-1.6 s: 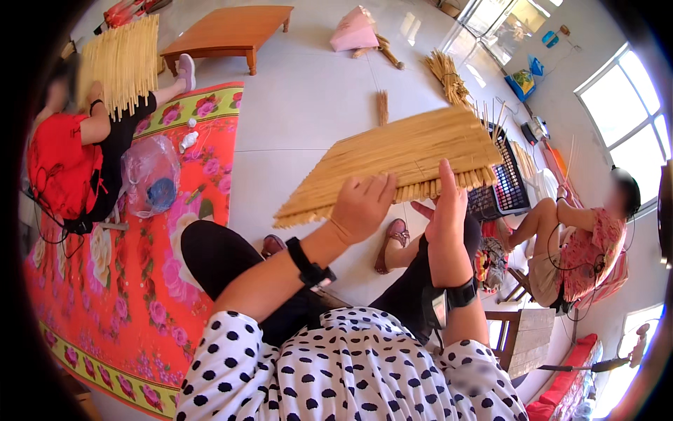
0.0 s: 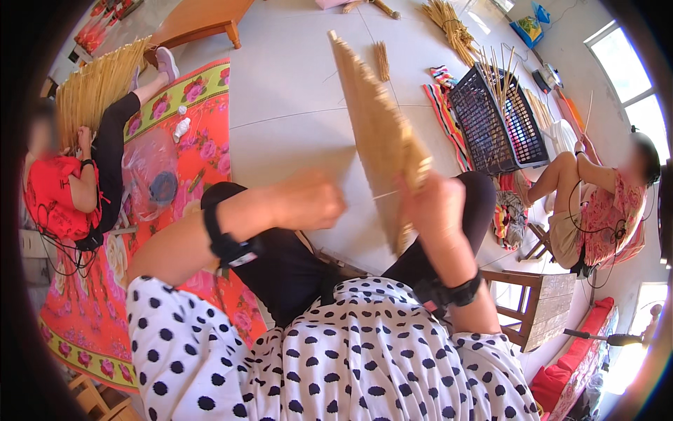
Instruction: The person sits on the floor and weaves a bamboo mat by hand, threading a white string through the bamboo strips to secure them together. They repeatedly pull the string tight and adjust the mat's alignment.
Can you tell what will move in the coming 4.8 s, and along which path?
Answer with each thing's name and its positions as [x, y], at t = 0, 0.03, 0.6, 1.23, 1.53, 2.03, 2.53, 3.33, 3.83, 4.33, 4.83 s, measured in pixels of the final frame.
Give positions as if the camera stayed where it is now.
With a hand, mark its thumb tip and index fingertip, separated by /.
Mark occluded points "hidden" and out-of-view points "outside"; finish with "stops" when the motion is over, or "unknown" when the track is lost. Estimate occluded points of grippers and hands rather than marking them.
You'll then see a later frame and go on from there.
bamboo stalk mat: [384, 142] [392, 143] [399, 137] [391, 143] [380, 143] [353, 147] [365, 150] [359, 153] [364, 154] [344, 146] [339, 151]
white string with needle: [379, 196] [375, 196] [354, 183] [305, 242] [308, 242] [339, 208] [366, 179] [352, 191] [347, 188] [347, 165] [332, 189]
left hand: [329, 216]/[319, 211] [315, 219]/[305, 215] [293, 148]/[309, 147] [200, 268]/[202, 273] [245, 206]/[240, 185] [353, 208]/[352, 188] [349, 210]/[355, 184] [340, 226]/[343, 218] [323, 220]/[326, 200] [298, 202]/[300, 230] [283, 200]/[272, 167]
right hand: [404, 175]/[417, 177] [411, 171]/[424, 175] [428, 159]/[440, 158] [412, 163]/[428, 169] [392, 179]/[399, 155] [380, 225]/[382, 175] [379, 214]/[389, 191] [378, 220]/[389, 207] [371, 220]/[377, 201] [363, 211]/[372, 183] [364, 224]/[367, 194]

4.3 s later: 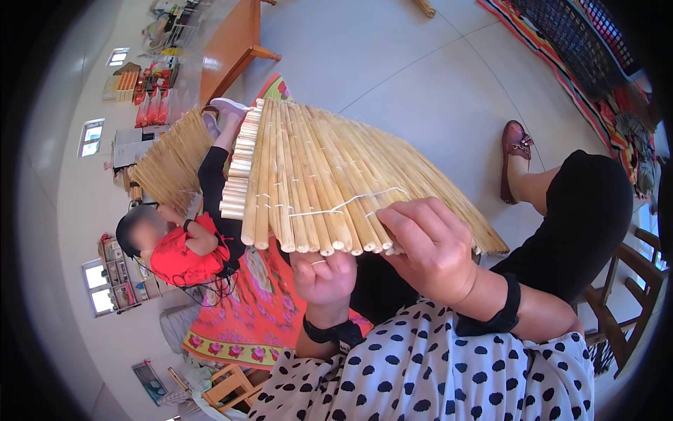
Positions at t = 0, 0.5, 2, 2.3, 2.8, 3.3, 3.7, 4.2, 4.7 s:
bamboo stalk mat: [342, 177] [342, 183] [337, 179] [336, 179] [320, 188] [318, 189] [315, 191] [319, 194] [310, 190]
white string with needle: [347, 203] [348, 229] [335, 223] [328, 228] [300, 233] [299, 238] [300, 236] stops
left hand: [293, 271]/[319, 282] [292, 262]/[284, 226] [295, 260]/[303, 224] [287, 257]/[285, 220] [241, 267]/[244, 227] [232, 275]/[239, 234] [250, 271]/[245, 233] [245, 270]/[243, 231] [258, 264]/[250, 234]
right hand: [396, 240]/[386, 214] [394, 258]/[384, 228] [386, 253]/[375, 220] [378, 252]/[367, 225] [399, 289]/[374, 260] [396, 292]/[375, 268] [383, 285]/[375, 268] [401, 288]/[403, 283] [373, 284]/[366, 254]

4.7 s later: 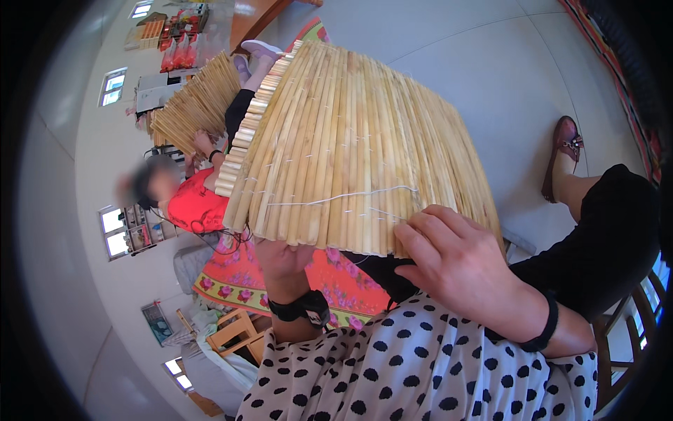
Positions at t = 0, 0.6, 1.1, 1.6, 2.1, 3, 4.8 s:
bamboo stalk mat: [357, 153] [356, 104] [467, 100] [461, 101] [462, 101] [505, 81] [461, 110]
white string with needle: [339, 196] [357, 259] [470, 189] [497, 167] [494, 158] [424, 205] hidden
left hand: [286, 228]/[279, 194] [344, 168]/[362, 198] [453, 147]/[446, 196] [445, 108]/[461, 162] [448, 92]/[466, 148] [349, 226]/[353, 228] unknown
right hand: [412, 269]/[412, 237] [404, 195]/[409, 153] [509, 151]/[528, 134] [534, 108]/[543, 101] [521, 98]/[541, 76] unknown

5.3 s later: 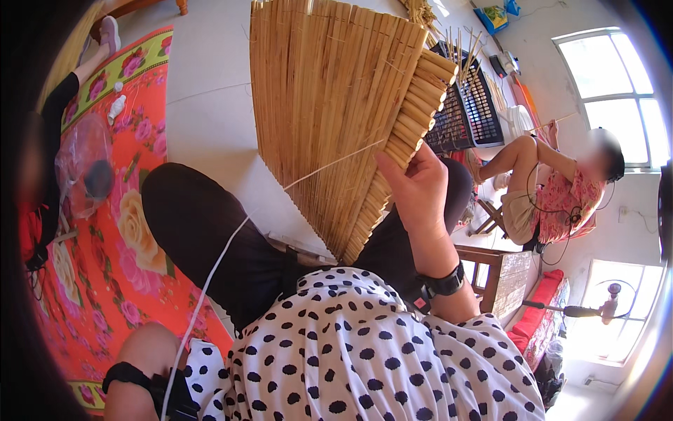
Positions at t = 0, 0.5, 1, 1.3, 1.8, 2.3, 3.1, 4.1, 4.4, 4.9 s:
bamboo stalk mat: [339, 116] [342, 110] [336, 106] [337, 103] [337, 105] [336, 105] [337, 109] [330, 103] stops
white string with needle: hidden [322, 172] [346, 148] [357, 149] [352, 151] [364, 148] [286, 155] [355, 148] stops
right hand: [377, 154]/[385, 136] [375, 152]/[384, 134] [375, 151]/[382, 137] [374, 152]/[383, 137] [379, 140]/[383, 136] [373, 144]/[379, 140] [372, 142]/[382, 134] [366, 149]/[379, 139] stops

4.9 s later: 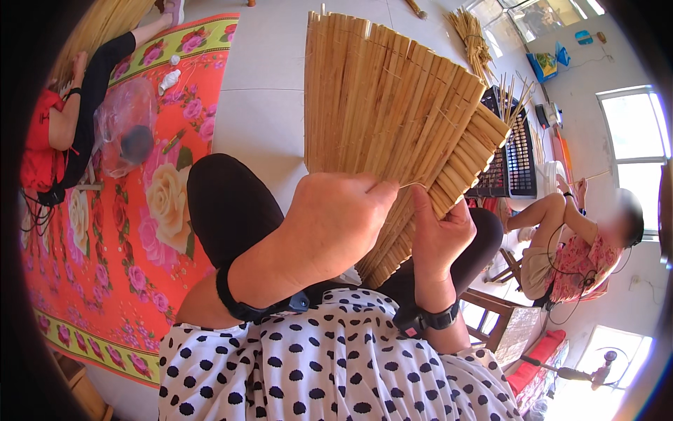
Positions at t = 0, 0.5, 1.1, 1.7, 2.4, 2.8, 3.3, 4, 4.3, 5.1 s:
bamboo stalk mat: [392, 137] [384, 134] [336, 132] [343, 137] [329, 125] [325, 127] [311, 128] [320, 132] [323, 135] [318, 154]
white string with needle: [410, 184] [391, 184] [315, 180] [293, 188] [347, 164] [350, 162] [309, 183] [298, 187] [284, 191] [242, 198]
left hand: [374, 204]/[389, 186] [354, 193]/[375, 179] [278, 226]/[288, 199] [251, 230]/[257, 186] [311, 212]/[332, 194] [313, 207]/[321, 198] [296, 224]/[294, 195] [280, 223]/[273, 186] [258, 223]/[260, 190] [214, 241]/[226, 210]
right hand: [416, 186]/[429, 178] [389, 193]/[411, 181] [341, 248]/[363, 179] [345, 258]/[362, 172] [369, 237]/[376, 165] [354, 231]/[368, 166] [328, 243]/[349, 171] [331, 248]/[355, 167] [328, 254]/[345, 175] [322, 257]/[320, 201]

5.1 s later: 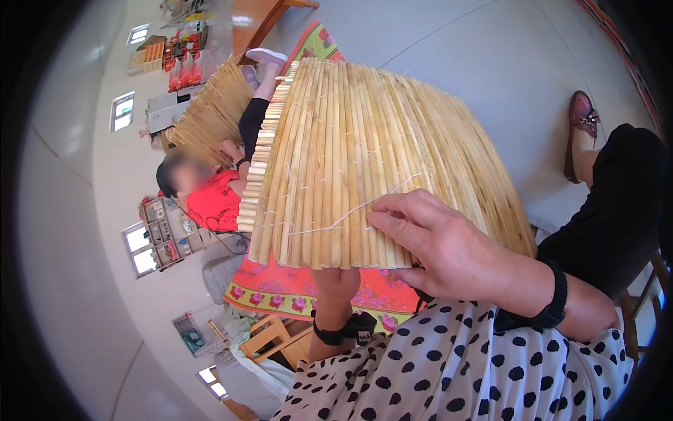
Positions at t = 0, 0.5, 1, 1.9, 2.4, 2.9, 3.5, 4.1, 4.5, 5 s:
bamboo stalk mat: [373, 166] [371, 161] [346, 156] [429, 97] [404, 112] [384, 127] [360, 149] [372, 165] [448, 124] [502, 105]
white string with needle: [336, 223] [341, 219] [390, 176] [508, 124] [464, 153] [444, 161] [409, 153] [450, 149] hidden hidden
left hand: [347, 247]/[347, 224] [353, 244]/[348, 221] [384, 219]/[378, 207] [454, 160]/[436, 156] [421, 177]/[412, 174] [408, 169]/[406, 168] [366, 182]/[347, 177] [334, 208]/[311, 200] [521, 146]/[512, 134] [552, 165]/[544, 156]
right hand: [408, 261]/[380, 217] [416, 259]/[380, 207] [441, 238]/[405, 187] [483, 152]/[506, 140] [453, 169]/[480, 172] [432, 185]/[443, 176] [411, 197]/[412, 187] [453, 117]/[433, 86] unknown

